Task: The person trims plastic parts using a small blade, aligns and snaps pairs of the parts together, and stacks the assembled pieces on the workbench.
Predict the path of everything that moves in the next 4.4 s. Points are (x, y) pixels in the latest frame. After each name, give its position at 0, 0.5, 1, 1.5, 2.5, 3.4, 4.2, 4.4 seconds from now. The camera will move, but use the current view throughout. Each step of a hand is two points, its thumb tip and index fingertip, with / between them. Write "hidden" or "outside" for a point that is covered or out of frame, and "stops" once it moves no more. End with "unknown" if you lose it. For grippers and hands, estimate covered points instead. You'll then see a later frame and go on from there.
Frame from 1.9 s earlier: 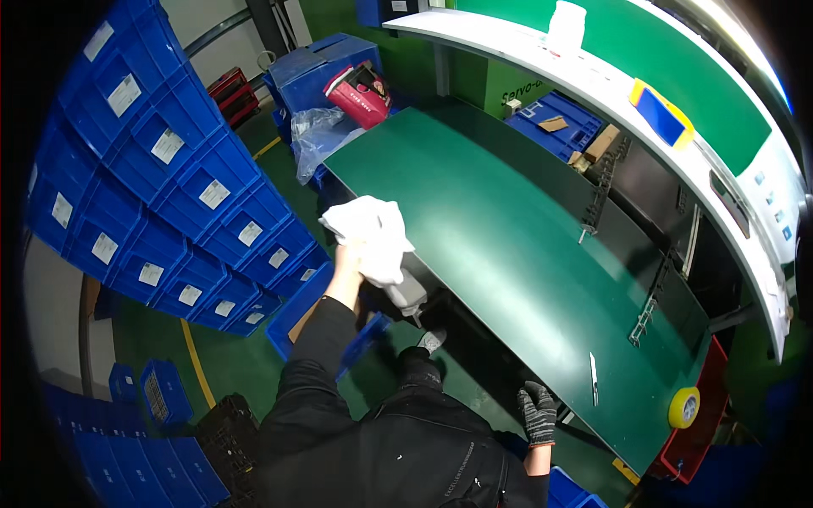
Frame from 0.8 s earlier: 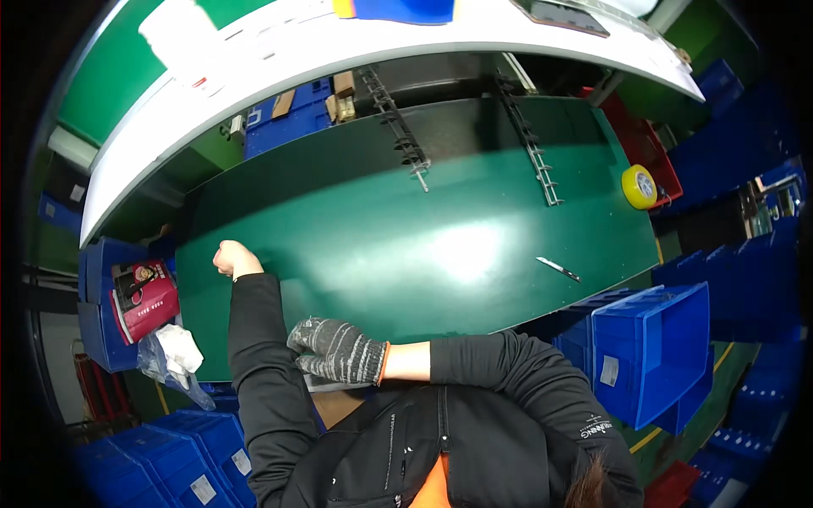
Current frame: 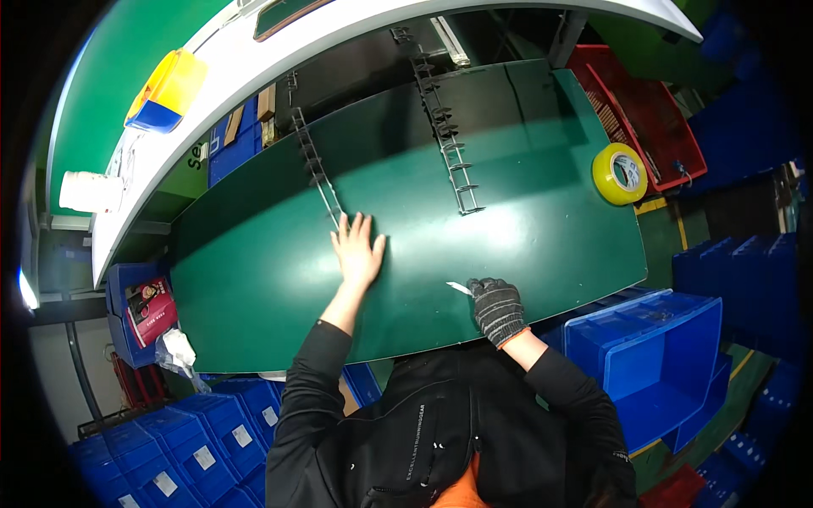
small trimming blade: (462, 290) (528, 275) (506, 274) (483, 273) (420, 252) (391, 299) (381, 324) (388, 308)
long gray finned plastic part: (316, 169) (392, 143) (361, 221) (332, 260) (319, 358) (321, 368) (311, 355) (309, 353)
long gray finned plastic part: (446, 137) (445, 139) (406, 205) (352, 253) stops
left hand: (382, 238)/(366, 218) (477, 221)/(465, 192) (430, 308)/(416, 287) (368, 264)/(336, 253) (323, 354)/(335, 345) (355, 354)/(366, 334) (351, 338)/(370, 317) (348, 334)/(370, 315)
right hand: (479, 299)/(477, 285) (522, 293)/(521, 291) (504, 288)/(503, 282) (473, 286)/(476, 285) (401, 266)/(401, 268) (406, 308)/(404, 302) (390, 331)/(402, 324) (399, 316)/(406, 309)

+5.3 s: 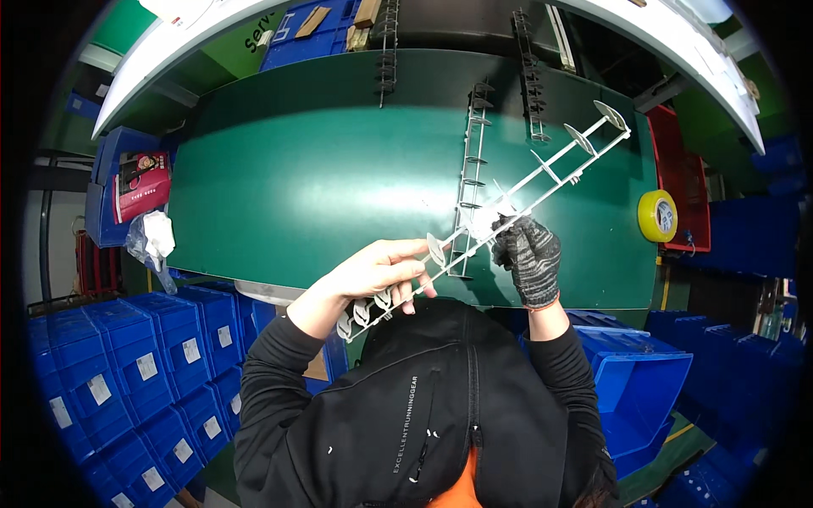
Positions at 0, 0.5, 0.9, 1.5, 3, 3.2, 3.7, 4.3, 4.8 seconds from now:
small trimming blade: (500, 221) (494, 232) (528, 235) (502, 237) (456, 234) (457, 233) (516, 223) (491, 196) (429, 233)
long gray finned plastic part: (489, 222) (495, 229) (484, 218) (494, 230) (485, 182) (489, 180) (480, 194) (456, 205) (412, 189)
left hand: (421, 267)/(442, 250) (425, 267)/(445, 259) (429, 258)/(437, 252) (437, 272)/(439, 266) (422, 234)/(432, 242) (432, 233)/(442, 239) (432, 237)/(432, 245) (417, 240)/(429, 232) (378, 220)/(399, 220)
right hand: (509, 227)/(498, 232) (498, 236)/(490, 244) (523, 237)/(527, 225) (510, 235)/(502, 233) (467, 251)/(464, 243) (467, 251)/(464, 244) (514, 232)/(499, 241) (493, 208)/(487, 207) (437, 246)/(429, 239)

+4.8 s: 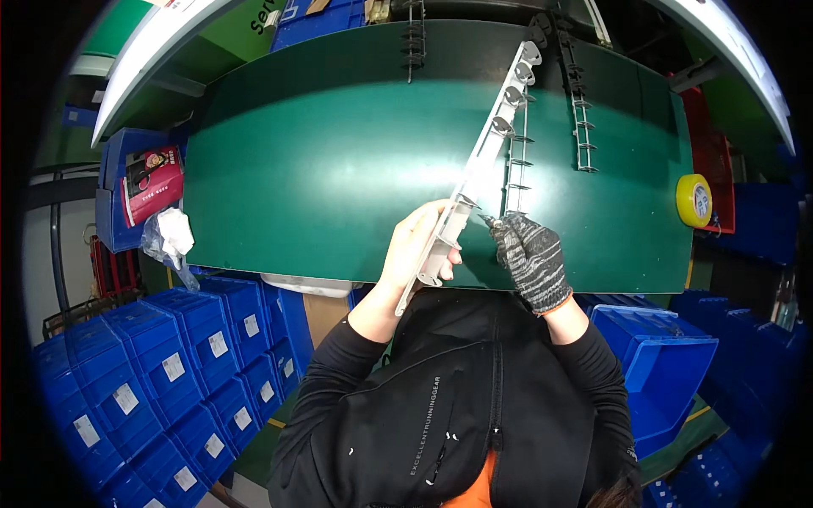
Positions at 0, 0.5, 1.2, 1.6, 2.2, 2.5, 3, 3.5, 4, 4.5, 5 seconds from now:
small trimming blade: (489, 221) (452, 228) (505, 181) (471, 272) (520, 230) (512, 232) (575, 232) (525, 234) (519, 235) (514, 236) (509, 237)
long gray finned plastic part: (476, 175) (447, 176) (385, 174) (405, 192) stops
long gray finned plastic part: (518, 159) (518, 159) (524, 153) (433, 169) (473, 277) (474, 289) (473, 288) (436, 286) (367, 239) (490, 249) (480, 239)
left hand: (433, 207)/(452, 205) (409, 207)/(432, 202) (371, 235)/(371, 227) (363, 88)/(378, 85) (509, 190)/(508, 197) (509, 213)/(508, 217) (510, 218)/(510, 221) (481, 210)/(474, 208) (155, 292)/(191, 310) (433, 234)/(457, 230) (483, 192)/(502, 213)
right hand: (499, 236)/(489, 227) (462, 236)/(468, 230) (513, 188)/(526, 181) (490, 278)/(489, 257) (525, 247)/(526, 239) (519, 254)/(514, 247) (568, 238)/(574, 236) (529, 235)/(524, 240) (512, 211)/(496, 205) (562, 187)/(553, 181) (517, 251)/(525, 247)

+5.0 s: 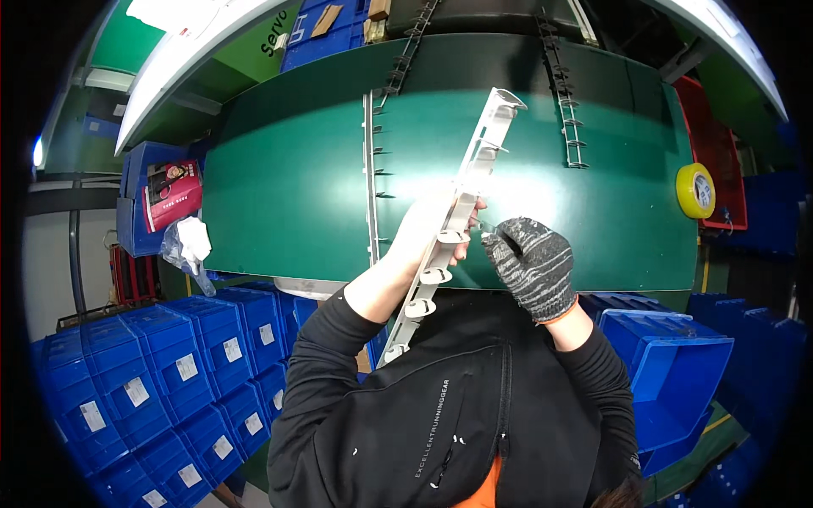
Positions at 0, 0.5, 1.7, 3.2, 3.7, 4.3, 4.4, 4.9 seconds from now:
small trimming blade: (485, 229) (513, 206) (548, 189) (502, 212) hidden hidden hidden hidden
long gray finned plastic part: (451, 229) (448, 229) (475, 230) (525, 159) (562, 158) (707, 275) (707, 294) (705, 282)
left hand: (454, 187)/(480, 208) (449, 191)/(472, 204) (480, 213)/(464, 229) (481, 212)/(486, 226) (519, 238)/(518, 228) (620, 165)/(610, 129) (627, 177)/(623, 141) (602, 277)/(619, 265)
right hand: (494, 242)/(503, 238) (518, 222)/(524, 223) (539, 204)/(528, 209) (507, 232)/(504, 229) (527, 216)/(550, 198) (670, 318)/(679, 310) (674, 331)/(682, 323) (676, 322)/(682, 312)

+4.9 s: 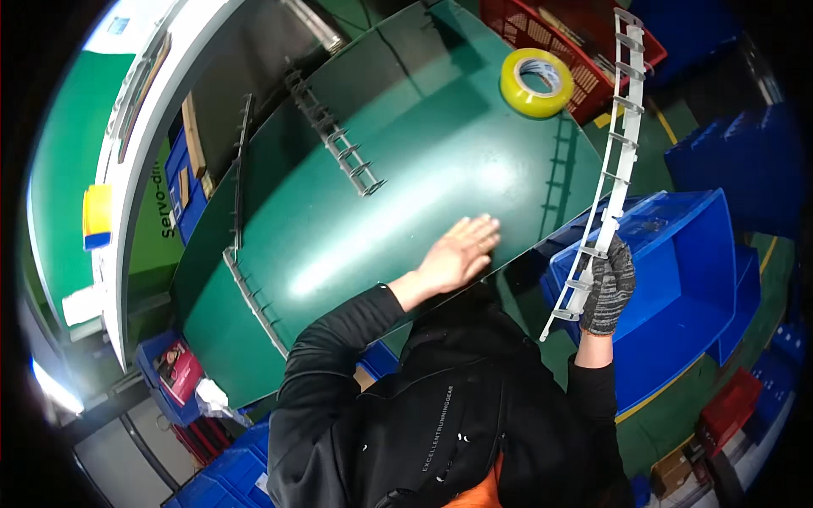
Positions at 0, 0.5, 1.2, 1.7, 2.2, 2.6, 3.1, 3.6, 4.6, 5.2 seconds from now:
small trimming blade: hidden hidden hidden (419, 257) (362, 301) (367, 317) hidden hidden hidden (403, 176)
long gray finned plastic part: (254, 305) (254, 305) (261, 328) (260, 315) (329, 304) (333, 313) (349, 277) (365, 245) (488, 101) (509, 106)
long gray finned plastic part: (612, 178) (544, 155) (384, 170) (390, 229) (347, 302) (350, 314) (352, 263) (368, 244) (494, 96) (517, 100)
long gray finned plastic part: (240, 174) (240, 174) (240, 174) (240, 174) (240, 174) (240, 174) (240, 174) (240, 174) (240, 174) (248, 191)
left hand: (484, 260)/(496, 235) (479, 297)/(482, 262) (295, 344)/(273, 340) (304, 353)/(290, 341) (318, 325)/(328, 304) (328, 338)/(336, 317) (364, 313)/(364, 295) (365, 256)/(356, 249) (505, 102)/(478, 102) (240, 221)/(220, 212)
right hand: (598, 257)/(604, 236) (552, 241)/(552, 215) (438, 267)/(431, 246) (426, 273)/(429, 251) (363, 322)/(358, 315) (365, 336)/(360, 329) (378, 316)/(384, 287) (395, 307)/(399, 278) (542, 193)/(544, 180) (403, 194)/(402, 171)

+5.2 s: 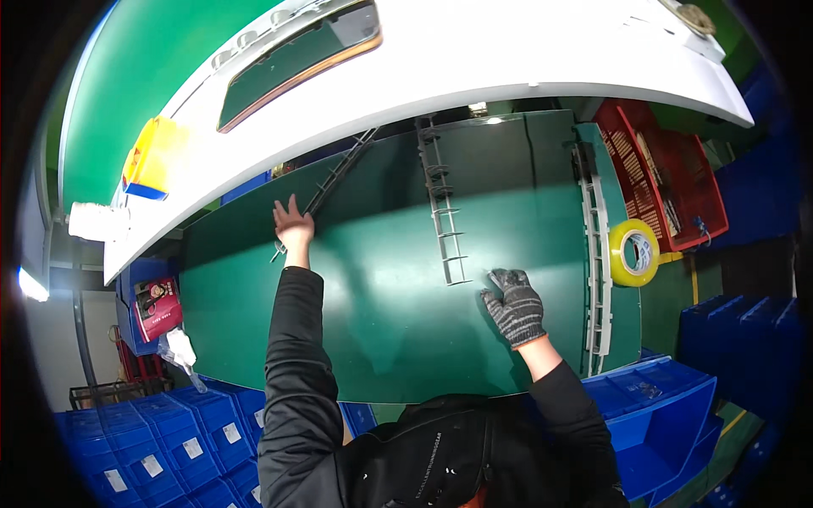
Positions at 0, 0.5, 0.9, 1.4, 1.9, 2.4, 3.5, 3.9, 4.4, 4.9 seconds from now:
small trimming blade: (493, 278) (411, 334) (423, 369) (417, 340) (401, 337) (394, 357) (359, 383) (377, 368) (403, 352) (374, 363)
long gray finned plastic part: (328, 188) (354, 257) (368, 289) (357, 313) (360, 361) (347, 384) (347, 374) (349, 374) (355, 375) (353, 368)
long gray finned plastic part: (441, 203) (381, 265) (358, 311) stops
left hand: (306, 213)/(291, 193) (361, 330)/(345, 307) (374, 305)/(353, 290) (344, 376)/(338, 362) (289, 389)/(330, 370) (334, 399)/(352, 385) (324, 385)/(347, 370) (328, 385)/(350, 369) (331, 392)/(353, 371) (326, 387)/(347, 363)
right hand: (486, 294)/(493, 272) (407, 353)/(417, 330) (415, 383)/(416, 382) (401, 353)/(400, 356) (385, 357)/(382, 356) (392, 371)/(396, 361) (367, 392)/(372, 385) (384, 377)/(390, 373) (391, 359)/(389, 343) (378, 374)/(387, 370)

